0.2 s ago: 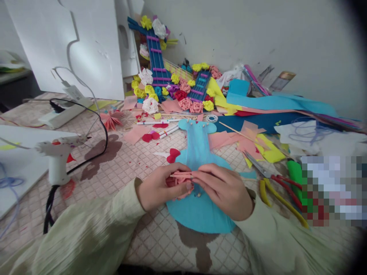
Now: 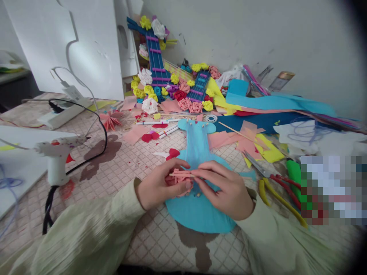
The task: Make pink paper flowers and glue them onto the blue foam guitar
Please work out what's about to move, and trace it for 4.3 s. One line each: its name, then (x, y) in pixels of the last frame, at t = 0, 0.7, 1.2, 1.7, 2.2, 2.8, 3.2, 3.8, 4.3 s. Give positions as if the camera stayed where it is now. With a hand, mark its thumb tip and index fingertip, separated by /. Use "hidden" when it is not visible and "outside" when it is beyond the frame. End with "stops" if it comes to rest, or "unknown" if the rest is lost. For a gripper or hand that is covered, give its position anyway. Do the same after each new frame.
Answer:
pink paper flower with curled petals: (180, 181) (180, 180) (179, 175) (180, 177) (181, 173) (170, 154) (182, 170) (188, 165) (188, 162)
thin wooden stick: (194, 175) (194, 175) (196, 171) (194, 171) (195, 170) (238, 144) hidden hidden hidden
left hand: (192, 186)/(191, 171) (193, 189)/(192, 179) (192, 187)/(191, 169) (191, 185)/(191, 169) (191, 179)/(187, 167) (177, 159)/(173, 146) (190, 176)/(184, 161) (190, 178)/(187, 157) (188, 177)/(186, 147)
right hand: (199, 180)/(190, 176) (199, 176)/(194, 173) (203, 174)/(197, 172) (203, 173)/(197, 171) (202, 173)/(199, 168) (238, 147)/(233, 143) (197, 173)/(191, 169) (198, 168)/(196, 153) (199, 172)/(201, 153)

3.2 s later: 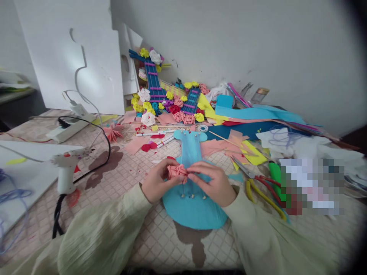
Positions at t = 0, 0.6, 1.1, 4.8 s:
pink paper flower with curled petals: (177, 173) (185, 171) (181, 174) (170, 142)
left hand: (184, 179)/(179, 166) (184, 180)/(181, 162) (183, 180)/(180, 154) (169, 140)/(167, 135)
right hand: (190, 176)/(185, 172) (191, 171)/(189, 159) (191, 174)/(192, 158) unknown

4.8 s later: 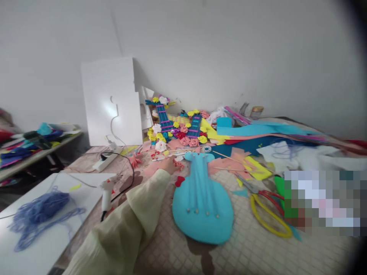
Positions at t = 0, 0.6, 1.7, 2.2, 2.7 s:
pink paper flower with curled petals: (177, 165) (155, 159) stops
pink pleated paper flower: (135, 160) (135, 160) hidden hidden (184, 158)
left hand: (178, 162)/(176, 158) (154, 156)/(155, 152) (148, 148)/(147, 145) (149, 149)/(149, 146) (184, 155)/(186, 156)

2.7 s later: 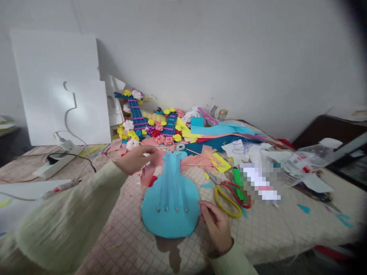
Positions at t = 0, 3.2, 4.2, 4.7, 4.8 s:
pink paper flower with curled petals: (122, 161) (122, 161) (122, 161) (128, 159) (129, 159)
pink pleated paper flower: (155, 157) (181, 178) (151, 153) (154, 155) (154, 155)
left hand: (155, 154)/(157, 155) (149, 201)/(147, 172) (147, 159)/(146, 163) unknown
right hand: (203, 208)/(198, 204) (183, 182)/(179, 172) (191, 162)/(191, 157) (194, 163)/(195, 157) (194, 163)/(195, 157)

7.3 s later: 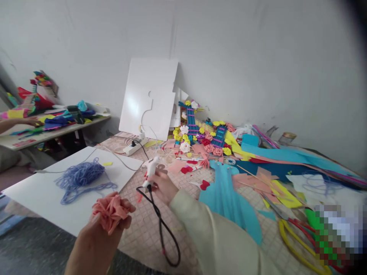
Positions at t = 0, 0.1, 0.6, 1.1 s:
pink paper flower with curled petals: (112, 212) (112, 204) (192, 164) (214, 166)
white hot glue gun: (151, 169) (165, 169) (271, 195) (335, 217)
left hand: (111, 208)/(113, 196) (115, 202)/(118, 190) (186, 161)/(195, 155) (208, 163)/(216, 163)
right hand: (149, 178)/(148, 175) (164, 180)/(162, 175) (277, 205)/(257, 197) (311, 215)/(288, 217)

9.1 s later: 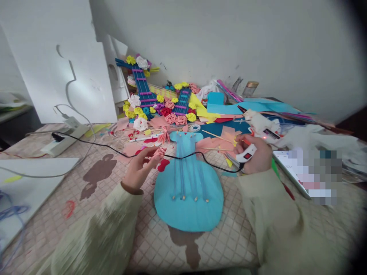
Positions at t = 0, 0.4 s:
pink paper flower with curled petals: (159, 155) (164, 166)
left hand: (159, 157)/(161, 150) (161, 174)/(172, 162)

